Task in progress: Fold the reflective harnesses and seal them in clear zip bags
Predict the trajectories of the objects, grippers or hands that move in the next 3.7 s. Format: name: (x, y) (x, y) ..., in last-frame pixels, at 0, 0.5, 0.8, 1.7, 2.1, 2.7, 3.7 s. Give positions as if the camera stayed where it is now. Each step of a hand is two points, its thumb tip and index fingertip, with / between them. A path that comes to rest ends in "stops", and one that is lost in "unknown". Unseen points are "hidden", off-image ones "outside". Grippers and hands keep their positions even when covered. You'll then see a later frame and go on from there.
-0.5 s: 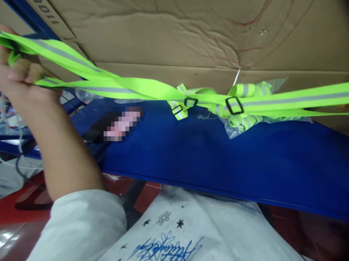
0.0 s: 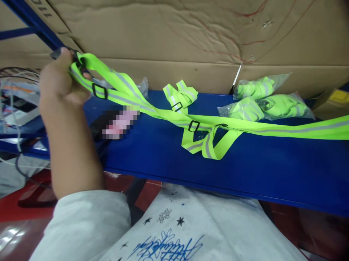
neon yellow reflective harness with black buckles: (199, 127) (201, 131) (205, 134) (231, 133) (227, 135) (226, 138) (228, 139)
left hand: (65, 53)/(86, 58) (153, 70)/(139, 55) (166, 75)/(154, 60) (146, 92)/(147, 82) (183, 117)/(192, 113) (167, 105)/(172, 100) (154, 114)/(166, 105)

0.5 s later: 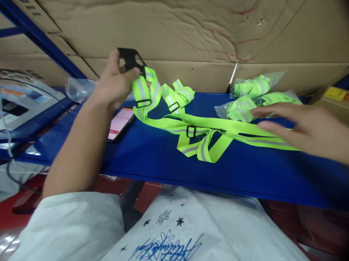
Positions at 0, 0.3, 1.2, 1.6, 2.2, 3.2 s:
neon yellow reflective harness with black buckles: (199, 130) (203, 133) (228, 132) (225, 134) (224, 137) (225, 137)
left hand: (148, 69)/(133, 55) (162, 75)/(149, 59) (142, 92)/(142, 82) (180, 117)/(189, 113) (164, 105)/(169, 100) (151, 115)/(163, 105)

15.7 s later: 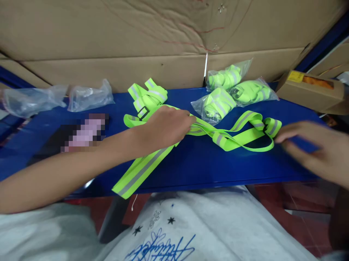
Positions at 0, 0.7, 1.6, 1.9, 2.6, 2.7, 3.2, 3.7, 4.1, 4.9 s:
neon yellow reflective harness with black buckles: (199, 128) (189, 129) (188, 126) (185, 122) (181, 130) (180, 131) (175, 112) (183, 138) (182, 139) (182, 144)
left hand: (184, 126)/(182, 128) (179, 129)/(176, 130) (175, 128)/(173, 127) (164, 120)/(161, 120) unknown
right hand: (286, 137)/(280, 134) (258, 117)/(261, 115) (236, 137)/(233, 124) (242, 139)/(235, 128) (269, 136)/(262, 114) (265, 138)/(261, 118) (274, 133)/(271, 126) (281, 147)/(276, 137) (264, 140)/(259, 133) (266, 141)/(267, 137)

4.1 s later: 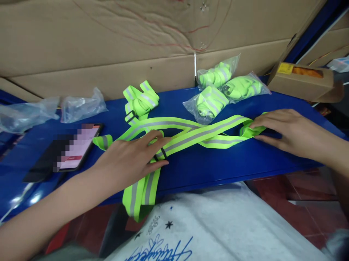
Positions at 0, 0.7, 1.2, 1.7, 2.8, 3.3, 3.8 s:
neon yellow reflective harness with black buckles: (177, 141) (178, 145) (180, 139) (181, 140) (175, 137) (174, 133) (173, 129)
left hand: (165, 158)/(168, 139) (155, 137)/(158, 131) (154, 128)/(154, 120) (172, 158)/(178, 136) (149, 143)/(152, 146) unknown
right hand: (258, 135)/(253, 128) (261, 136)/(262, 131) (264, 130)/(263, 121) (249, 144)/(242, 136) (261, 134)/(259, 130) (276, 126)/(273, 114) (267, 131)/(265, 111)

